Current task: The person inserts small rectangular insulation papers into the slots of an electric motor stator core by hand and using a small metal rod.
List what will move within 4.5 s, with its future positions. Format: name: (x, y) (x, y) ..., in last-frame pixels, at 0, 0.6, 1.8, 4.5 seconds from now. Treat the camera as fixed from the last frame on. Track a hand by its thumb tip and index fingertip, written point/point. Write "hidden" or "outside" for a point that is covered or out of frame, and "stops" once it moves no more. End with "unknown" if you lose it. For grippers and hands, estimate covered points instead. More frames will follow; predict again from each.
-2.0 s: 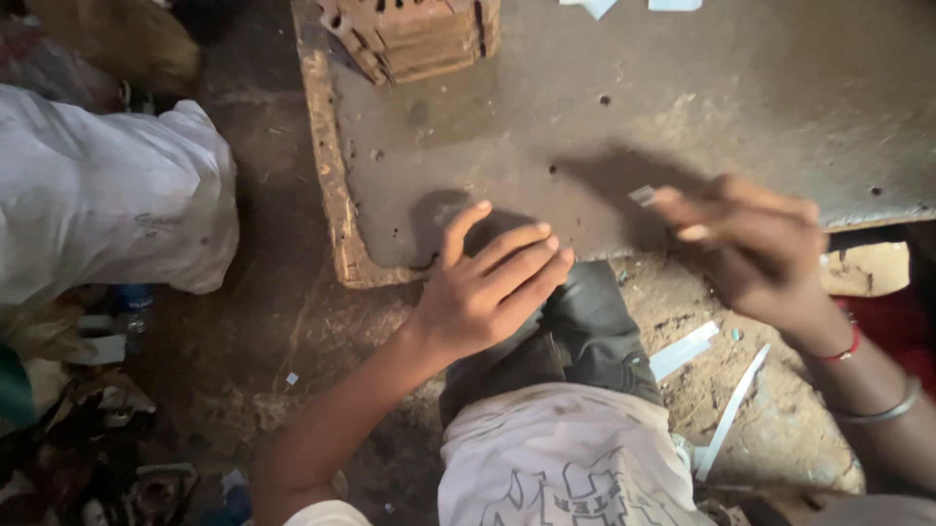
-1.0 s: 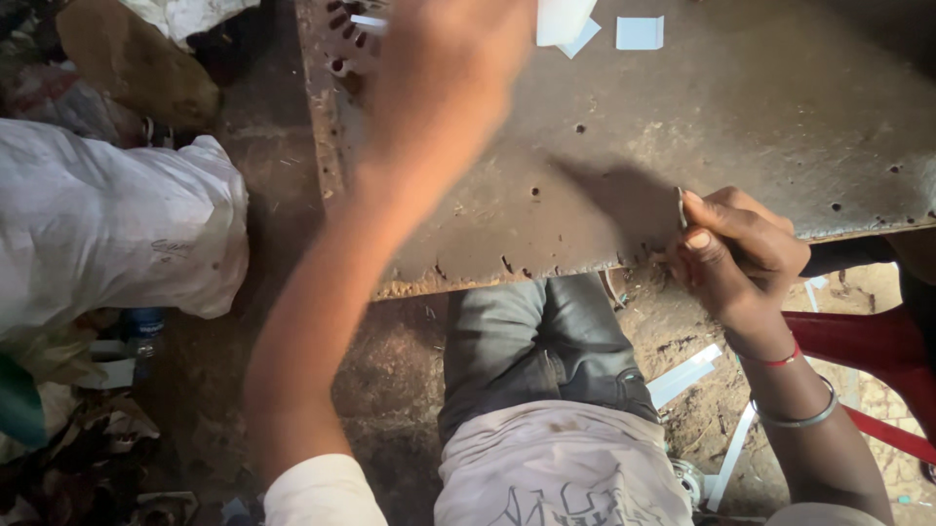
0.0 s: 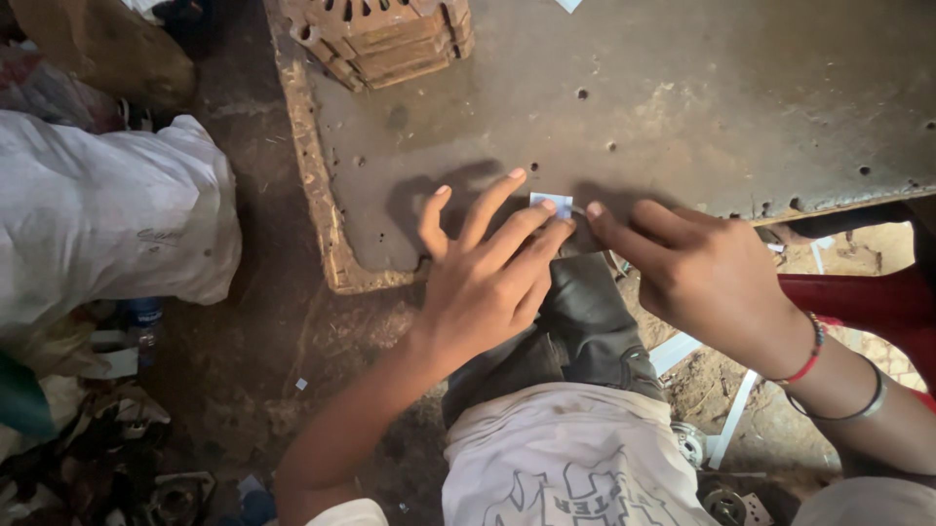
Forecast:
small metal rod: (579, 210) hidden (590, 243) (716, 173)
small white insulation paper: (551, 206) hidden (536, 223) hidden
left hand: (542, 255)/(562, 223) (574, 231)/(566, 212) (528, 254)/(545, 235) outside
right hand: (655, 255)/(590, 207) (636, 299)/(580, 276) (663, 276)/(608, 240) (727, 203)/(720, 164)

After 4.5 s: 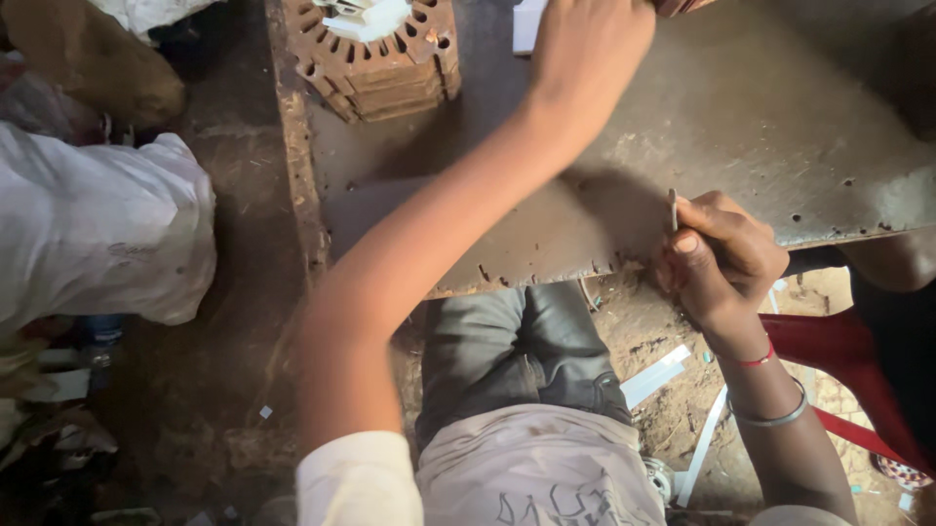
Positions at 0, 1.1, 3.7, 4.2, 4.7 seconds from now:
small metal rod: (673, 210) (564, 249) (652, 208) (659, 212) (656, 223)
left hand: (613, 27)/(617, 24) (541, 282)/(550, 231) unknown
right hand: (682, 237)/(676, 203) (630, 282)/(580, 243) (668, 230)/(651, 215) (672, 231)/(658, 215) (670, 240)/(660, 224)

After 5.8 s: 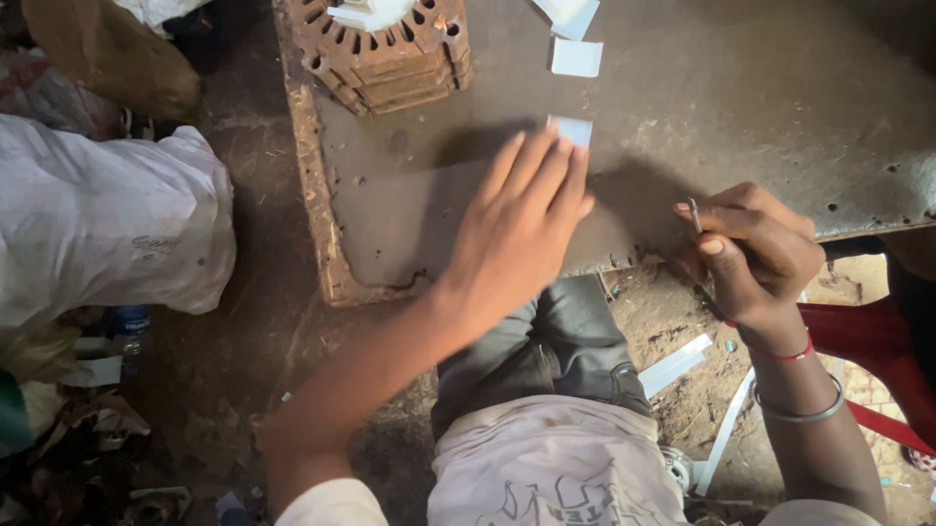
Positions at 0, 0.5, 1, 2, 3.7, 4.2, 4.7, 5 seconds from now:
small metal rod: (695, 216) (582, 228) (583, 213) (579, 226) (663, 202) (664, 203) (673, 204) (677, 210)
small white insulation paper: (570, 133) (556, 219) (550, 215) (547, 231) hidden hidden hidden hidden
small white insulation paper: (576, 58) (576, 58) (576, 58) (576, 58) (576, 58) (576, 58) (576, 58) (583, 84)
left hand: (585, 206)/(577, 157) (556, 273)/(564, 236) (556, 270)/(561, 226) (535, 265)/(556, 241) (368, 46)/(363, 46) unknown
right hand: (702, 230)/(692, 212) (659, 270)/(599, 225) (647, 269)/(601, 219) (654, 279)/(602, 227) (682, 222)/(664, 200) (685, 221)/(667, 201) (691, 226)/(675, 203) (695, 231)/(680, 207)

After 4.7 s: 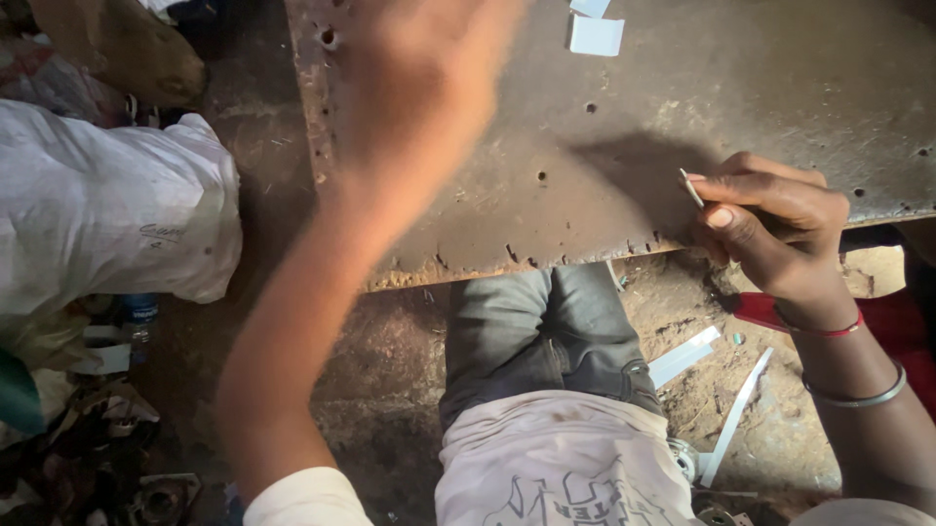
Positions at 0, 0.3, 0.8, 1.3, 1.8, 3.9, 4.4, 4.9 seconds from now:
small metal rod: (690, 187) (694, 193) (594, 217) (593, 230) hidden (708, 180) (713, 186) (719, 189)
small white insulation paper: (595, 37) (597, 63) (566, 219) (570, 222) (550, 222) hidden hidden hidden
right hand: (709, 209)/(692, 186) (713, 214)/(698, 190) (666, 261)/(614, 215) (670, 267)/(615, 223) (662, 279)/(609, 258) (717, 209)/(712, 182) (720, 214)/(715, 185) (730, 222)/(725, 192)

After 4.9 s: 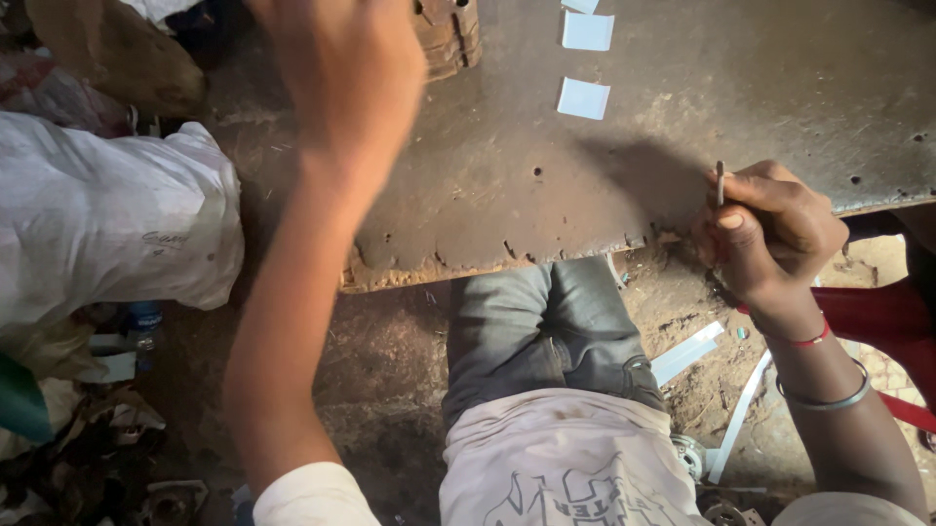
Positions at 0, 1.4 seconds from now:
small metal rod: (720, 184) (585, 241)
small white insulation paper: (584, 98) (555, 212)
left hand: outside/(392, 19) (564, 245)/(572, 209)
right hand: (731, 217)/(726, 186) (670, 273)/(604, 236)

